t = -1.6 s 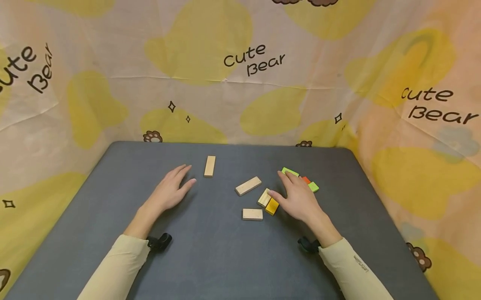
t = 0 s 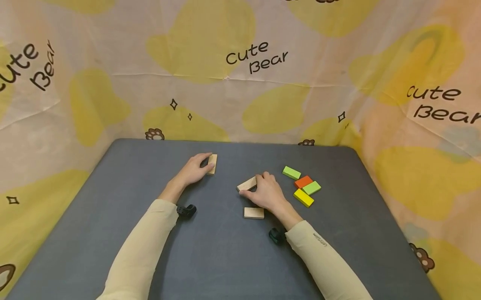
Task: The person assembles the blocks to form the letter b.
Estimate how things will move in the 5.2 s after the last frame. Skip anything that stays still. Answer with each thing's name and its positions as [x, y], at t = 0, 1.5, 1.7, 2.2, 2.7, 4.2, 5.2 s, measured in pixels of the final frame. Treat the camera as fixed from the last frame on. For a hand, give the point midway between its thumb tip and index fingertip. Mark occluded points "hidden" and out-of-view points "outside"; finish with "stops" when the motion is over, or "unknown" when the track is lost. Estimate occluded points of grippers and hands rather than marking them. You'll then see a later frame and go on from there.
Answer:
long plain wooden block: [247, 184] [248, 185] [247, 183] [243, 176] [233, 174] [214, 185] [210, 186]
right hand: [246, 186] [245, 185] [244, 182] [240, 177] [230, 174] [210, 186] [208, 186]

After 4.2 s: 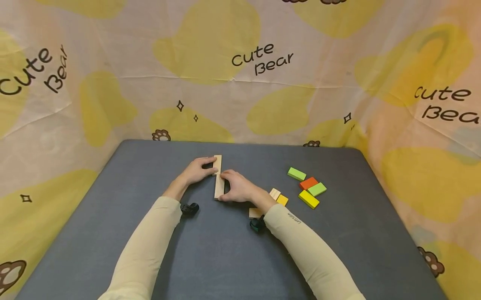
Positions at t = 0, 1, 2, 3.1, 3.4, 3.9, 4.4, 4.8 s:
left hand: [213, 163] [214, 163] [214, 163] [214, 164] [214, 169] [215, 173] stops
right hand: [215, 186] [213, 186] [213, 186] [213, 187] [213, 187] [219, 186] [231, 184] [240, 187]

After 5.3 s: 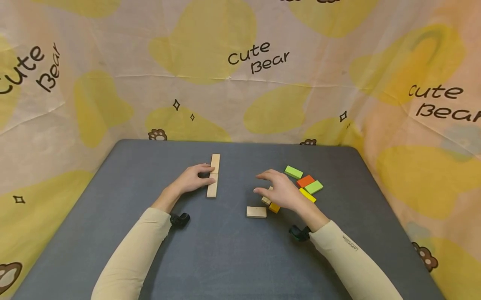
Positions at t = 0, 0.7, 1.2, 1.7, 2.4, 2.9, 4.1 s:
striped-grain wooden block: [266, 199] [266, 199] [268, 195] [266, 194] [252, 193] [238, 195] [212, 202]
right hand: [252, 185] [265, 193] [266, 197] [264, 196] [248, 194] [235, 195] [209, 202]

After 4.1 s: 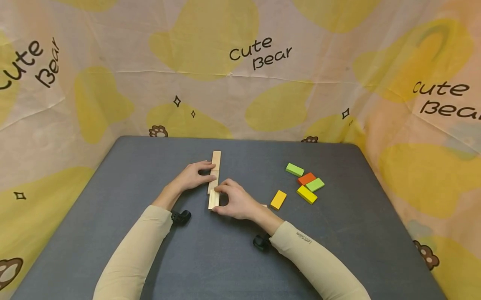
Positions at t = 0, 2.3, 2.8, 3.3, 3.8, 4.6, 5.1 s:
right hand: [210, 200] [207, 205] [207, 205] [209, 203] [218, 201] [241, 200] [249, 204]

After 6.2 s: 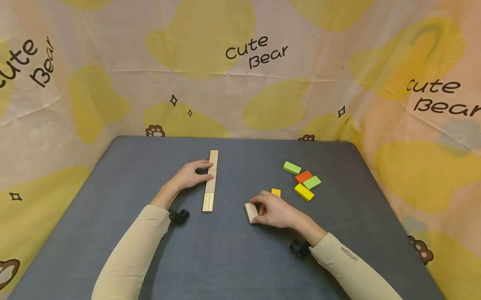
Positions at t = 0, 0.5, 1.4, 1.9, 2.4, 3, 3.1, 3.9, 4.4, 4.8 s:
short pale wooden block: [252, 212] [249, 213] [245, 212] [243, 212] [236, 210] [227, 206] [226, 206] [210, 213] [208, 217] [208, 221]
right hand: [247, 213] [245, 215] [240, 214] [237, 213] [230, 211] [220, 208] [219, 208] [204, 214] [203, 219] [202, 222]

